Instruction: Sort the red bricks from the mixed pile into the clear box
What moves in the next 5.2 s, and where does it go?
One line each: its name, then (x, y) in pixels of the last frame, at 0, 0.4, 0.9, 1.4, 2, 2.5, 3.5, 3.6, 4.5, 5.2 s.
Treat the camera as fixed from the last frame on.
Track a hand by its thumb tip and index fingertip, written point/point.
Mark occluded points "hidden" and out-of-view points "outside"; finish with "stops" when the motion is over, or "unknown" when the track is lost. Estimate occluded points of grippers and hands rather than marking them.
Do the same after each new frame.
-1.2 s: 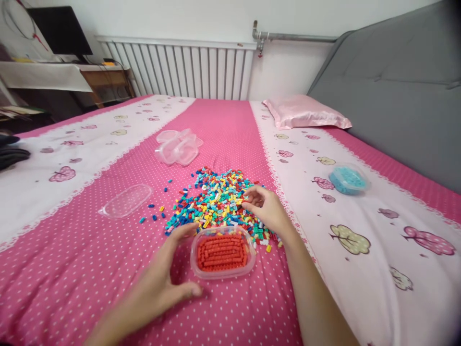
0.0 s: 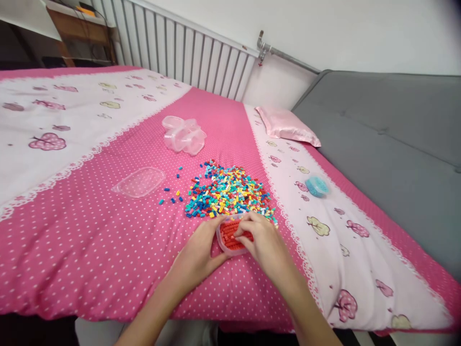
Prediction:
clear plastic box of red bricks: (232, 235) (232, 237) (232, 237) (239, 232) (237, 234) (237, 234) (236, 234) (237, 234) (237, 236) (220, 229)
left hand: (232, 251)/(228, 218) (231, 251)/(229, 221) (231, 251)/(230, 222) (226, 248)/(228, 221) (226, 247)/(230, 221) (225, 248)/(229, 221) (225, 248)/(228, 223) (225, 248)/(229, 222) (220, 254)/(226, 225) (205, 241)/(208, 213)
right hand: (240, 237)/(236, 240) (236, 237)/(234, 241) (237, 235)/(234, 239) (272, 214)/(268, 213) (259, 229)/(252, 228) (260, 230)/(253, 226) (257, 230)/(250, 229) (257, 231)/(251, 228) (277, 235)/(272, 224) (276, 205)/(269, 202)

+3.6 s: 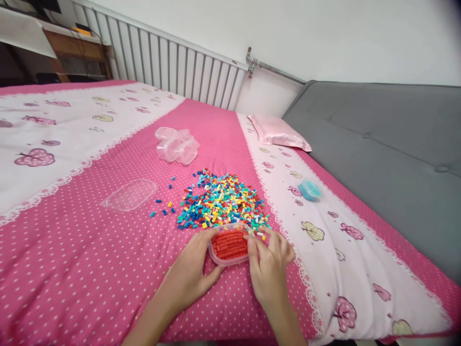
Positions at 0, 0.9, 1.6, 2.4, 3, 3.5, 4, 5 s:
clear plastic box of red bricks: (231, 245) (230, 247) (215, 241) (217, 242) (218, 243) (226, 255) (224, 258) (222, 258)
small red brick: hidden hidden hidden (261, 203) (262, 197) (233, 237) (227, 247) (228, 255)
left hand: (219, 261)/(222, 233) (214, 267)/(219, 236) (198, 254)/(201, 224) (200, 253)/(198, 223) (202, 253)/(199, 223) (205, 272)/(210, 237) (211, 276)/(212, 239) (213, 276)/(215, 241)
right hand: (251, 240)/(245, 237) (271, 243)/(267, 233) (270, 213)/(263, 209) (261, 205)/(257, 202) (260, 194)/(261, 196) (234, 234)/(231, 240) (232, 247)/(224, 248) (235, 252)/(230, 265)

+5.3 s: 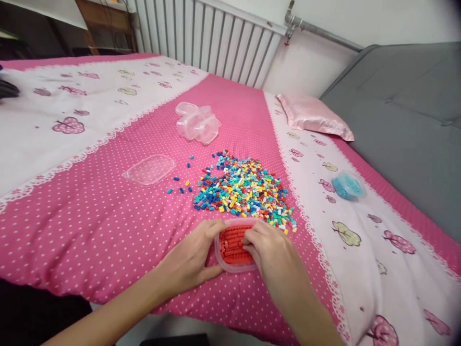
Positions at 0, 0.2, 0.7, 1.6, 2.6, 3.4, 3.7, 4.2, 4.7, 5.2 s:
small red brick: hidden hidden hidden hidden hidden hidden hidden hidden (234, 183) (244, 234)
left hand: (225, 261)/(231, 227) (226, 261)/(232, 227) (224, 263)/(231, 228) (225, 261)/(231, 227) (226, 262)/(233, 228) (226, 258)/(231, 226) (219, 259)/(228, 227) (215, 260)/(227, 227) (216, 259)/(226, 227) (217, 256)/(226, 226)
right hand: (250, 238)/(245, 252) (248, 240)/(243, 251) (247, 241)/(243, 248) (247, 241)/(243, 249) (246, 243)/(243, 249) (263, 222)/(260, 223) (260, 216)/(259, 219) (228, 187)/(222, 187) (235, 185)/(231, 185) (251, 237)/(241, 239)

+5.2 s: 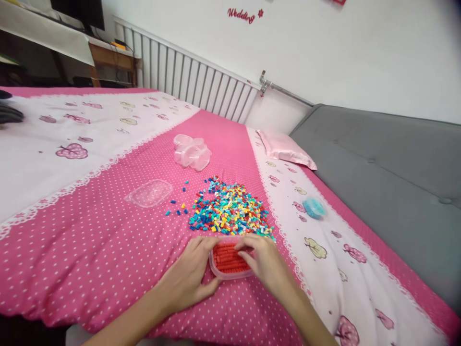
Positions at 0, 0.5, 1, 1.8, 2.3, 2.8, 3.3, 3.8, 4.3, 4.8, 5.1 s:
small red brick: hidden hidden hidden hidden hidden hidden hidden hidden hidden (196, 191) (224, 196)
left hand: (213, 273)/(223, 243) (216, 274)/(225, 244) (215, 275)/(226, 245) (215, 275)/(227, 240) (215, 275)/(228, 241) (215, 275)/(227, 243) (215, 276)/(225, 245) (211, 275)/(224, 241) (192, 196)/(196, 197) (199, 191)/(196, 185) (221, 200)/(222, 198)
right hand: (243, 253)/(235, 255) (246, 259)/(235, 256) (245, 259)/(233, 256) (245, 260)/(234, 257) (244, 259)/(234, 255) (245, 259)/(233, 256) (250, 247)/(248, 245) (259, 267)/(247, 243) (240, 265)/(242, 239) (238, 265)/(240, 237) (242, 263)/(243, 236)

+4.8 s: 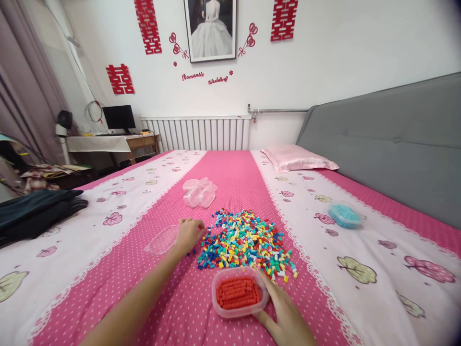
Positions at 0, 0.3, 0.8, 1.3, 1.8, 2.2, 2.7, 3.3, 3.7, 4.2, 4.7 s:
clear plastic box of red bricks: (240, 292) (240, 291) (249, 291) (251, 289) (251, 289) (246, 290) (239, 290) stops
small red brick: (205, 229) (225, 229) (251, 283) (254, 288) (252, 281) (249, 283) hidden hidden hidden hidden hidden
left hand: (207, 228)/(204, 223) (222, 234)/(224, 231) (243, 282)/(254, 284) (248, 283)/(252, 290) (250, 281)/(250, 280) (243, 283)/(242, 275) (233, 310)/(221, 267) (231, 306)/(224, 270) stops
right hand: (253, 305)/(254, 270) (253, 301)/(253, 269) (254, 302)/(255, 266) (255, 303)/(256, 265) (264, 276)/(256, 265) (258, 281)/(247, 275) (252, 279)/(250, 284) (252, 280)/(250, 282) (253, 277)/(250, 282) stops

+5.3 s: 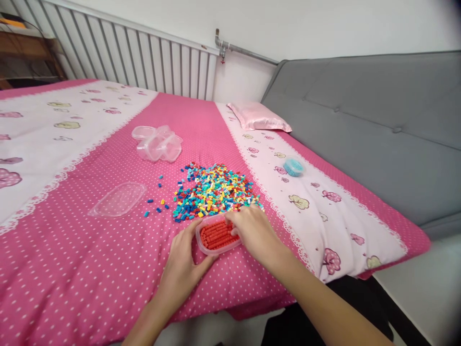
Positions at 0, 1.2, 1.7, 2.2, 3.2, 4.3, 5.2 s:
right hand: (231, 223)/(229, 229) (243, 226)/(228, 221) (240, 223)/(228, 219) (242, 224)/(229, 221) (230, 224)/(233, 233) (235, 227)/(233, 232) (235, 218)/(235, 229)

